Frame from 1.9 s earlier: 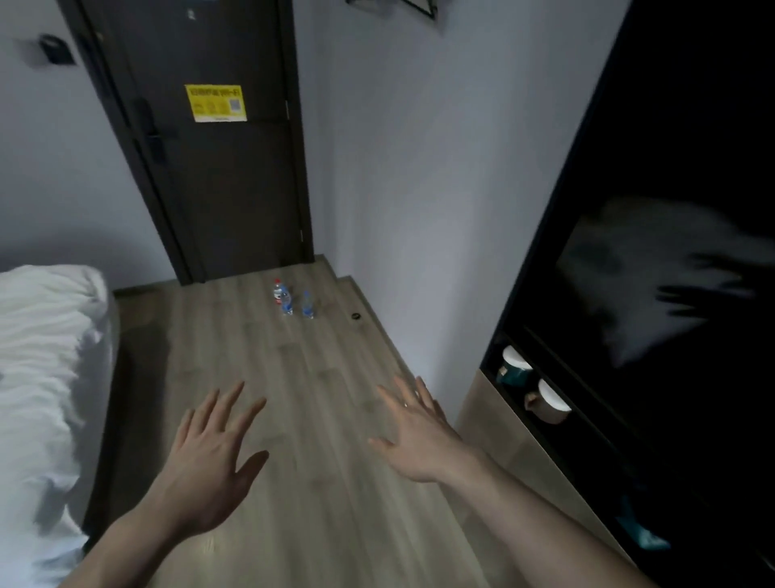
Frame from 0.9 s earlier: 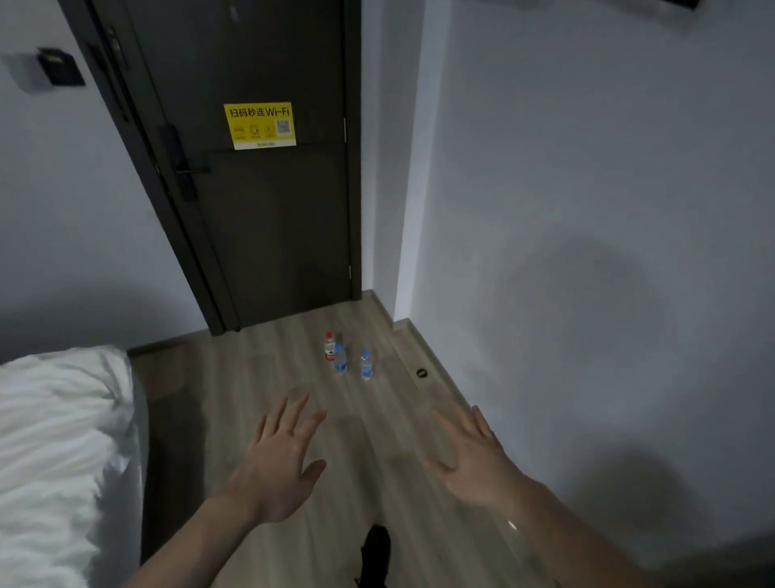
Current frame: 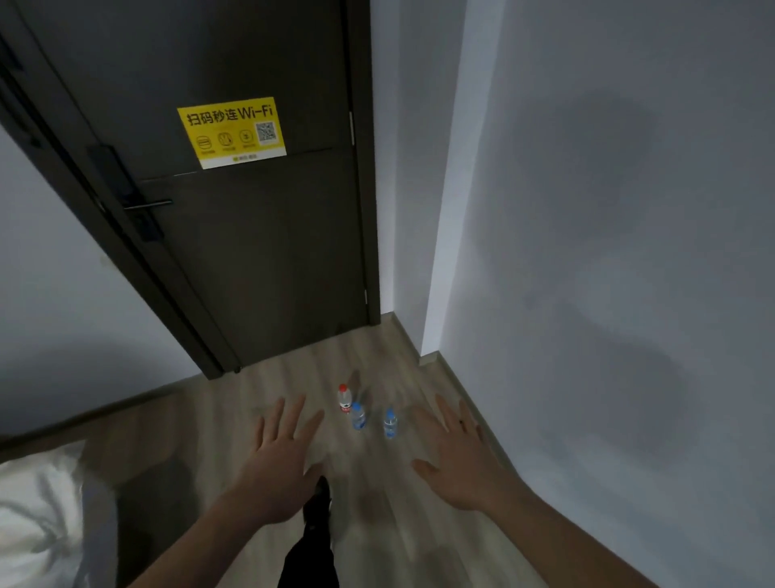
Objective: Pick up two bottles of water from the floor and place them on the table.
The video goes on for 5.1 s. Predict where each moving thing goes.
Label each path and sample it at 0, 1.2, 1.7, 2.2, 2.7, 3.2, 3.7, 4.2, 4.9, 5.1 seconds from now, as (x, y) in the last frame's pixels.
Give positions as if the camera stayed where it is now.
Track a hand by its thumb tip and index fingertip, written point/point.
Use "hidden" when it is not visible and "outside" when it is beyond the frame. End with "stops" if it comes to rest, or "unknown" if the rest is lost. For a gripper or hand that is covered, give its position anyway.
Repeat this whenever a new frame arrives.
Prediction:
blue-capped water bottle: (358, 416) (358, 416) (358, 416) (355, 413) (358, 334) (379, 316) (436, 427) outside hidden hidden
blue-capped water bottle: (390, 423) (390, 423) (388, 424) (384, 423) (392, 370) (418, 384) (468, 572) outside hidden hidden
left hand: (322, 458)/(320, 404) (341, 366)/(348, 357) (358, 405)/(360, 399) (360, 389)/(363, 387) (356, 311)/(356, 309) (381, 286)/(381, 276) (451, 400)/(444, 385) outside unknown
right hand: (413, 456)/(421, 401) (380, 371)/(388, 359) (381, 411)/(385, 403) (384, 401)/(381, 400) (382, 337)/(383, 338) (410, 338)/(411, 330) (455, 538)/(460, 523) outside unknown

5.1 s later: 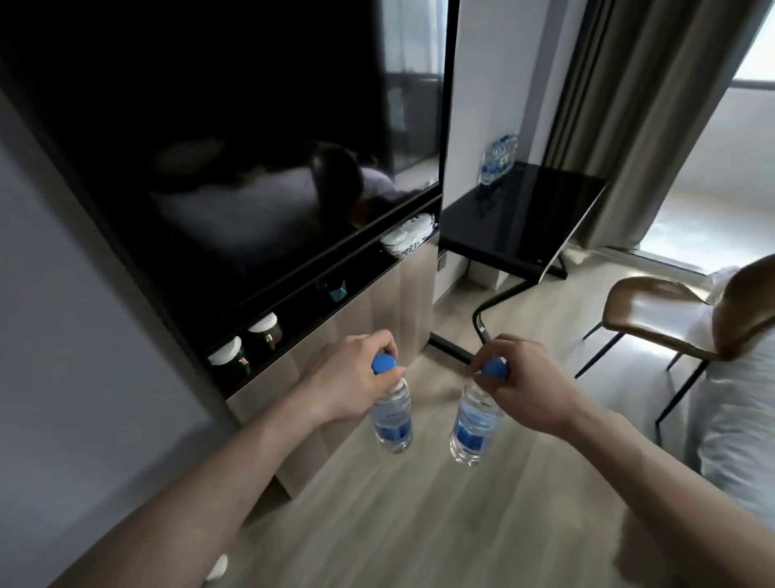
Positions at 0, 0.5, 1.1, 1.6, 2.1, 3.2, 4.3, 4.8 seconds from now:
blue-capped water bottle: (390, 410) (504, 308) (522, 236) (541, 193) (553, 194) (524, 190) (520, 183) (515, 175)
blue-capped water bottle: (478, 416) (578, 295) (581, 225) (592, 189) (595, 178) (550, 187) (534, 171) (531, 167)
left hand: (407, 366)/(388, 363) (512, 272)/(496, 275) (529, 212)/(517, 214) (546, 174)/(537, 174) (551, 180)/(547, 180) (525, 182)/(521, 180) (515, 173)/(509, 171) (513, 171)/(512, 164)
right hand: (482, 377)/(474, 374) (577, 275)/(571, 271) (578, 214)/(579, 209) (589, 179)/(591, 175) (590, 169)/(589, 168) (547, 177)/(549, 178) (528, 160)/(528, 159) (531, 159)/(526, 157)

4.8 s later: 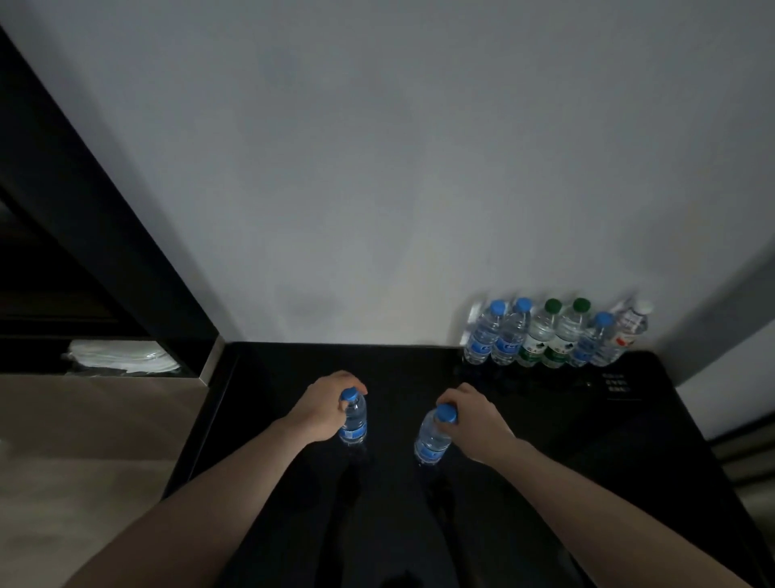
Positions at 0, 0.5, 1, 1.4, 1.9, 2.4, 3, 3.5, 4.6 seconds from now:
blue-capped water bottle: (352, 418) (348, 410) (371, 383) (388, 365) (409, 342) (423, 333) (432, 329) (436, 326) (432, 331)
blue-capped water bottle: (435, 435) (430, 433) (435, 394) (447, 358) (454, 339) (456, 331) stops
left hand: (344, 408)/(364, 392) (345, 394)/(347, 383) (364, 369)/(373, 349) (384, 341)/(390, 332) (405, 321)/(415, 313) (419, 312)/(428, 303) (433, 312)/(440, 297) (450, 316)/(440, 293) (427, 334)/(444, 302)
right hand: (438, 422)/(437, 404) (429, 414)/(428, 394) (438, 364)/(439, 355) (455, 335)/(455, 327) (462, 316)/(461, 306) (461, 308)/(462, 296) (502, 315)/(495, 292) (505, 317)/(497, 292) (506, 337)/(492, 305)

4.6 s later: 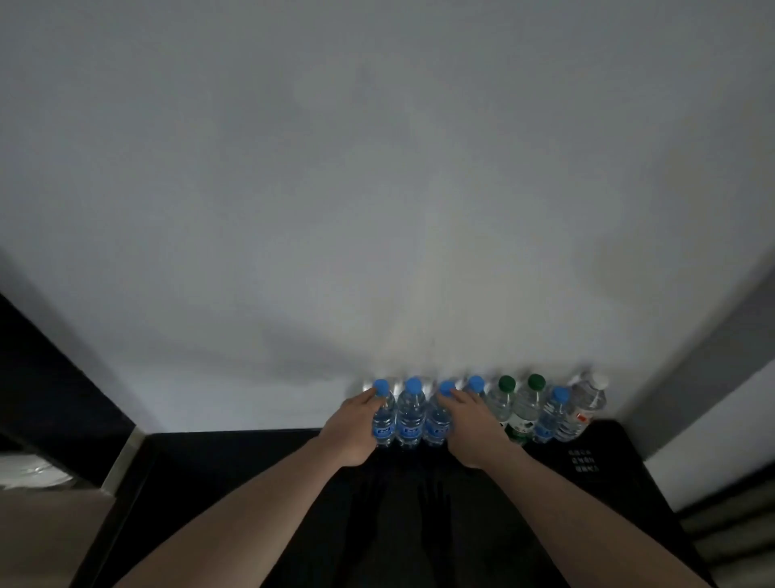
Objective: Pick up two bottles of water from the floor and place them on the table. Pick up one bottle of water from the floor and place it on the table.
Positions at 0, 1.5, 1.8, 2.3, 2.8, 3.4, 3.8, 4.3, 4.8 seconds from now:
left hand: (367, 429)/(387, 389) outside/(72, 566) outside outside unknown
right hand: (454, 430)/(439, 390) outside/(223, 528) outside/(61, 556) outside outside outside unknown

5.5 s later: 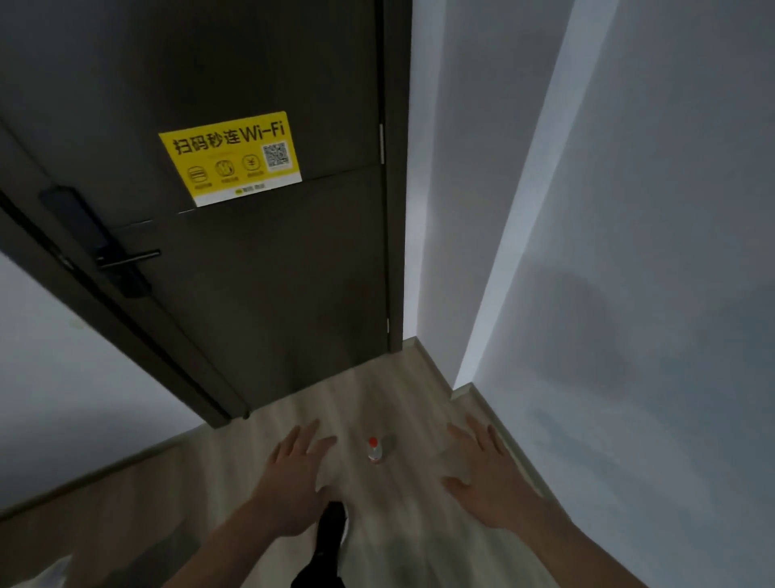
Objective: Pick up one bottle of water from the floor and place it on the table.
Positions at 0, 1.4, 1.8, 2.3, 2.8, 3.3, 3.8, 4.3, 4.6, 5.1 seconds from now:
red-capped water bottle: (374, 450) (378, 448) (370, 431) (364, 384) (415, 464) outside hidden hidden hidden hidden
left hand: (333, 484)/(336, 431) (378, 439)/(377, 430) (378, 417)/(373, 408) (370, 369)/(367, 358) (416, 475)/(410, 456) outside unknown
right hand: (443, 472)/(453, 418) (409, 472)/(420, 457) (404, 434)/(418, 419) (399, 432)/(432, 417) outside unknown

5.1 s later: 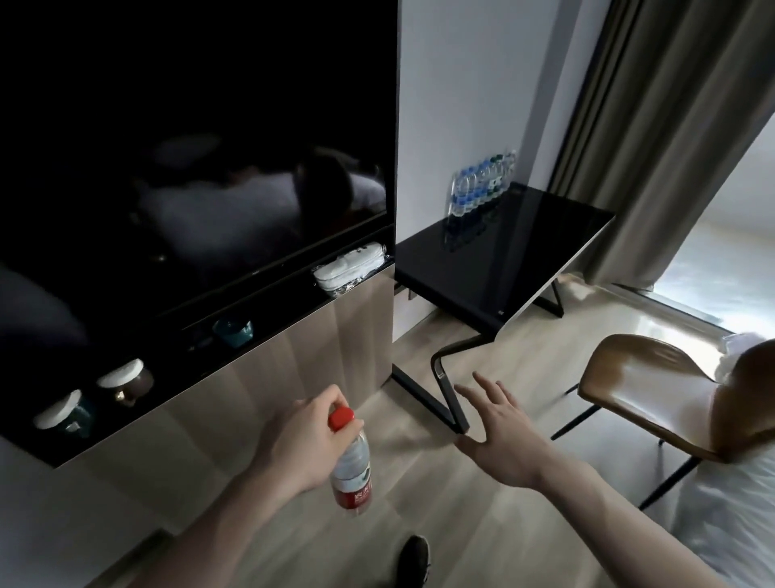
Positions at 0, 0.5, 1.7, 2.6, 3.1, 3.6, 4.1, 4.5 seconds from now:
red-capped water bottle: (350, 463) (447, 300) (498, 236) (499, 210) (500, 198) (488, 202) (472, 189) (464, 184)
left hand: (362, 418)/(339, 414) (457, 283)/(442, 281) (497, 228)/(489, 230) (494, 201)/(488, 203) (494, 188)/(487, 195) (485, 188)/(474, 203) (469, 174)/(461, 189) (462, 171)/(455, 183)
right hand: (454, 435)/(455, 379) (524, 304)/(529, 274) (556, 219)/(548, 206) (531, 188)/(517, 181) (525, 180)/(510, 176) (515, 177)/(501, 172) (490, 166)/(477, 160) (475, 170)/(463, 165)

